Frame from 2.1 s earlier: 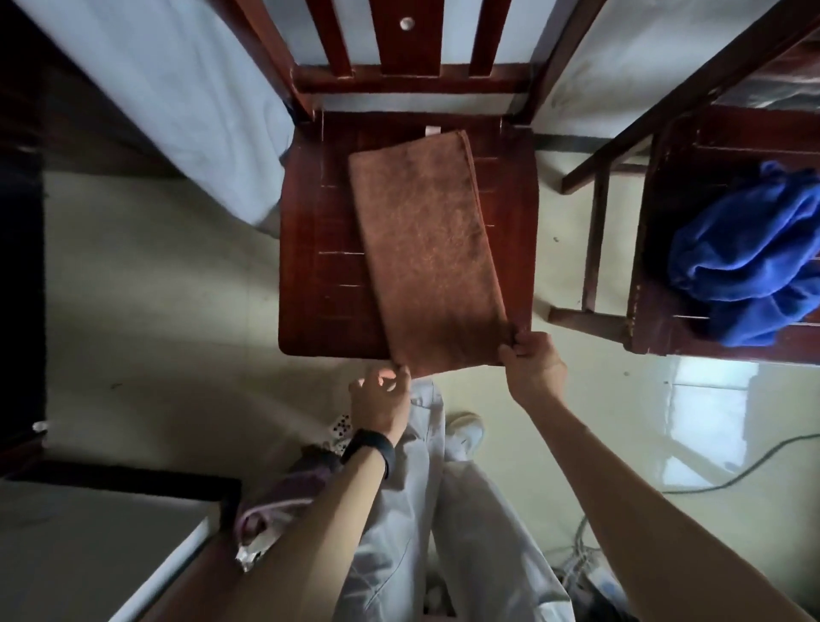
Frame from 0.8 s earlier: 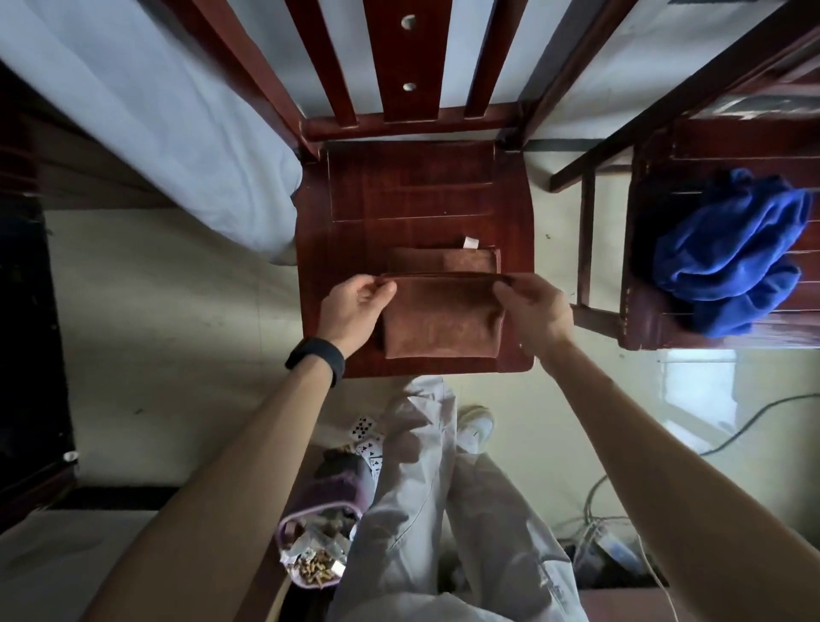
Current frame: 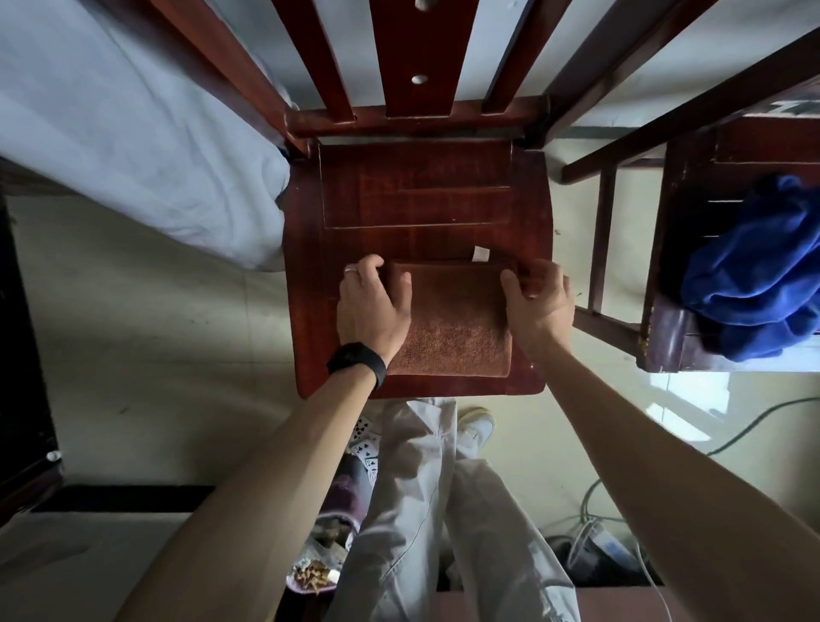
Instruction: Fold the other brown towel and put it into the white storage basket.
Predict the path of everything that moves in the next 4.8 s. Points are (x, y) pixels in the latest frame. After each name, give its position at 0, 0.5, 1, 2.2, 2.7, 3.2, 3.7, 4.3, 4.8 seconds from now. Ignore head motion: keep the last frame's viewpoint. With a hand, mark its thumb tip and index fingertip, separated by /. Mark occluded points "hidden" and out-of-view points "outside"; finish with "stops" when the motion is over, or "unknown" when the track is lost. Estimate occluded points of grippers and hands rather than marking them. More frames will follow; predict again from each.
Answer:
brown towel: (448, 319) (446, 316) (446, 316) (570, 465) hidden hidden hidden hidden outside
left hand: (404, 276)/(381, 265) (426, 330)/(415, 283) (405, 315)/(377, 286) (528, 441)/(536, 411) unknown
right hand: (510, 272)/(526, 266) (464, 320)/(479, 277) (500, 315)/(530, 295) (634, 491)/(634, 459) unknown

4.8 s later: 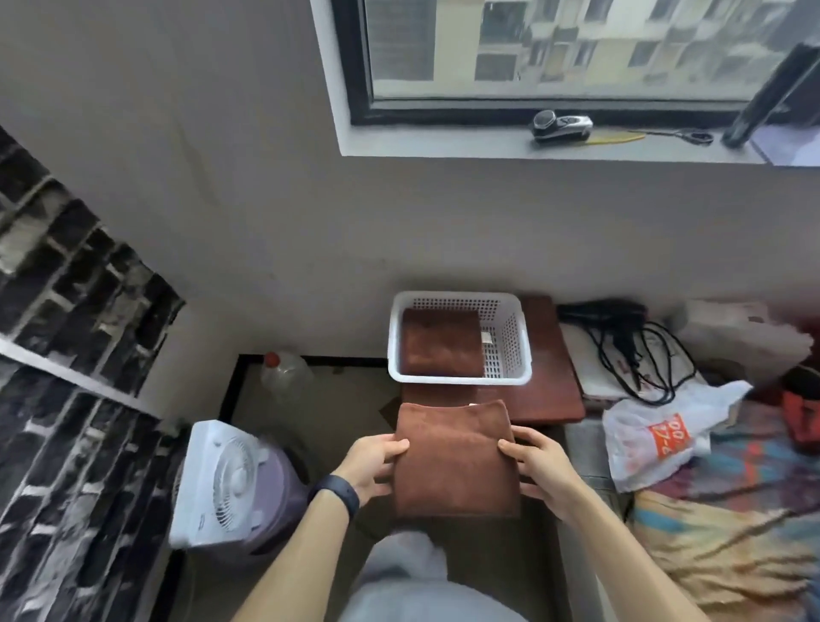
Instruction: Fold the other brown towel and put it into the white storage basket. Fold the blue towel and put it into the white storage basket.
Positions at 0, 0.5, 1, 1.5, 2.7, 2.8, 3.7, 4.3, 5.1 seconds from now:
brown towel: (456, 460) (447, 344) (444, 336) (444, 329) (442, 332) (442, 332) (442, 332) hidden hidden
left hand: (409, 444)/(415, 439) (412, 329)/(409, 328) (410, 321)/(401, 321) (414, 318)/(403, 304) (442, 351)/(432, 315) (441, 353)/(432, 317) (378, 397)/(354, 375) outside unknown
right hand: (499, 444)/(496, 429) (483, 330)/(484, 325) (475, 325)/(478, 323) (479, 319)/(486, 319) (448, 340)/(456, 318) (448, 341)/(457, 320) (432, 369)/(417, 362) outside outside

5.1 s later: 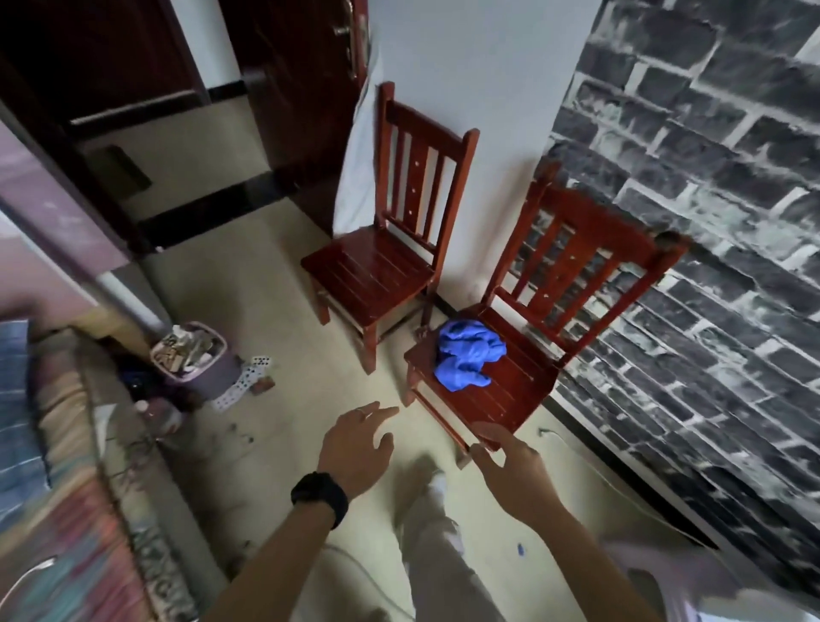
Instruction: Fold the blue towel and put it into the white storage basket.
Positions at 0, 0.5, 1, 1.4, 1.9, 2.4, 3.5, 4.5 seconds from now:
blue towel: (468, 353) (468, 353) (468, 353) (468, 353) (459, 329) (454, 271) (410, 160) (397, 171)
left hand: (390, 431)/(396, 403) (390, 329)/(394, 316) (392, 316)/(399, 307) (384, 317)/(398, 300) (386, 309)/(398, 303) (432, 279)/(456, 255) (418, 108)/(430, 100) (396, 123)/(390, 158)
right hand: (476, 447)/(472, 429) (441, 351)/(441, 346) (436, 350)/(446, 350) (433, 359)/(458, 368) (422, 342)/(425, 349) (443, 272)/(459, 265) (407, 120)/(422, 134) (410, 96)/(415, 106)

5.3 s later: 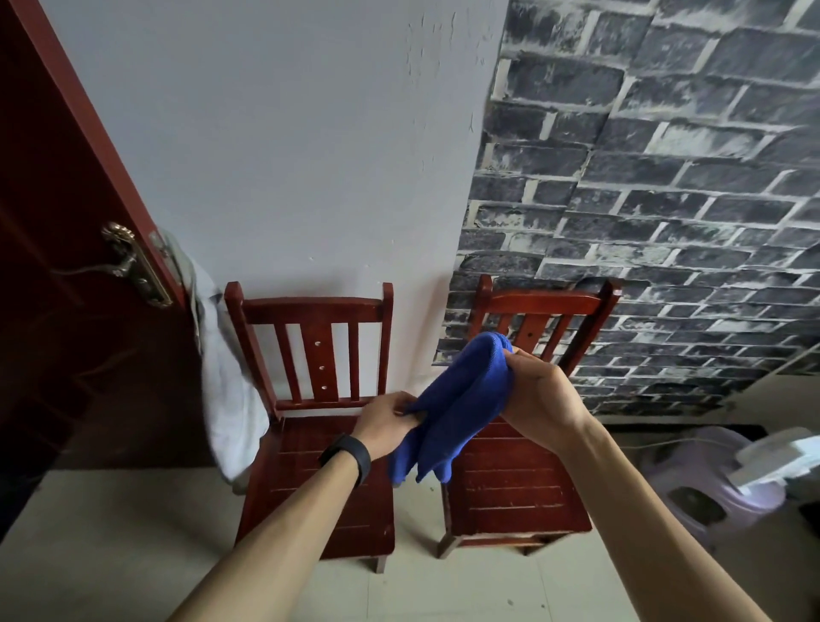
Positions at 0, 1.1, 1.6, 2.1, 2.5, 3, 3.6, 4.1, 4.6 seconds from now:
blue towel: (459, 404) (443, 439) (434, 440) (427, 467) (418, 466) (404, 546) (323, 540) (311, 482) (321, 470)
right hand: (494, 356)/(478, 352) (504, 367)/(480, 351) (508, 437)/(501, 420) (516, 418)/(521, 417) (499, 447)/(504, 452) (474, 518)/(475, 519) (431, 528)/(433, 516) (387, 452)/(385, 443) (372, 428)/(379, 415)

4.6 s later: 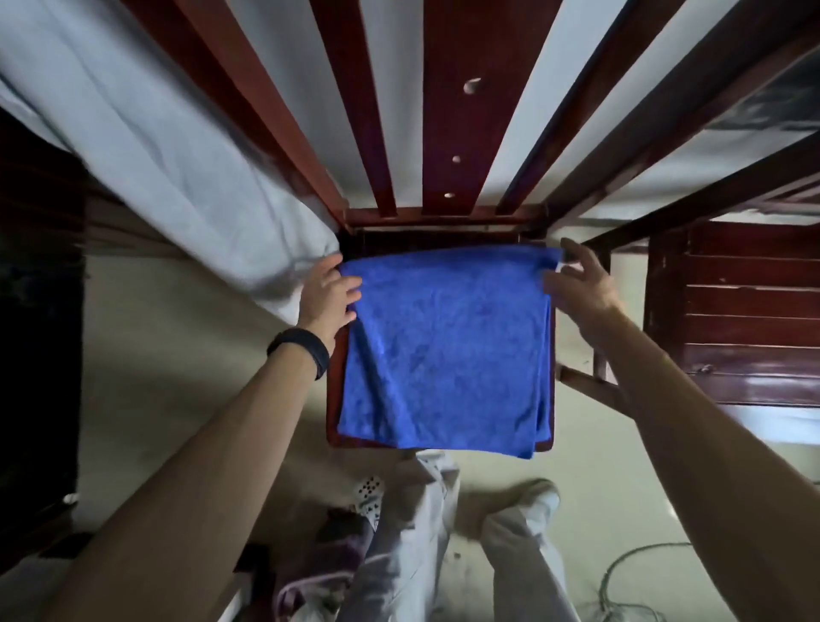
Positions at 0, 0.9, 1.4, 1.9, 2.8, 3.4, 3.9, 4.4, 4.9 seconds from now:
blue towel: (448, 349) (449, 342) (460, 354) (456, 338) (467, 392) outside outside outside (489, 468)
left hand: (350, 279)/(348, 262) (359, 427)/(359, 426) (352, 410)/(357, 406) (392, 427)/(385, 427) (363, 468)/(342, 451) outside outside outside (188, 414)/(169, 421)
right hand: (545, 280)/(556, 251) (538, 453)/(543, 453) (587, 420)/(583, 409) (544, 433)/(556, 432) (611, 453)/(627, 466) outside outside outside outside

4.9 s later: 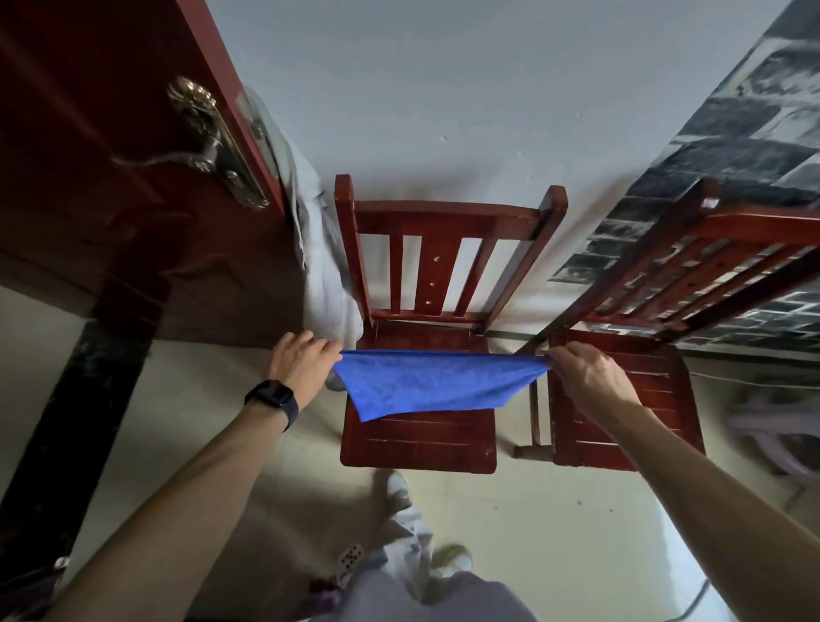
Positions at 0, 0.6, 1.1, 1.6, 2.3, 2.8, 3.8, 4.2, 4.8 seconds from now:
blue towel: (438, 381) (425, 380) (419, 432) (416, 424) (415, 424) (422, 398) (429, 407) (439, 408) (438, 401)
left hand: (325, 362)/(322, 360) (318, 426)/(329, 420) (347, 456)/(345, 455) (353, 395)/(350, 398) (355, 392)/(355, 383) (347, 376)/(348, 373) (405, 342)/(410, 340) (423, 368)/(433, 353) (452, 475)/(451, 487)
right hand: (558, 369)/(552, 360) (523, 432)/(526, 426) (497, 463)/(496, 461) (482, 402)/(482, 399) (477, 400)/(476, 391) (493, 401)/(501, 392) (499, 440)/(499, 440) (502, 450)/(501, 448) (499, 448)/(496, 450)

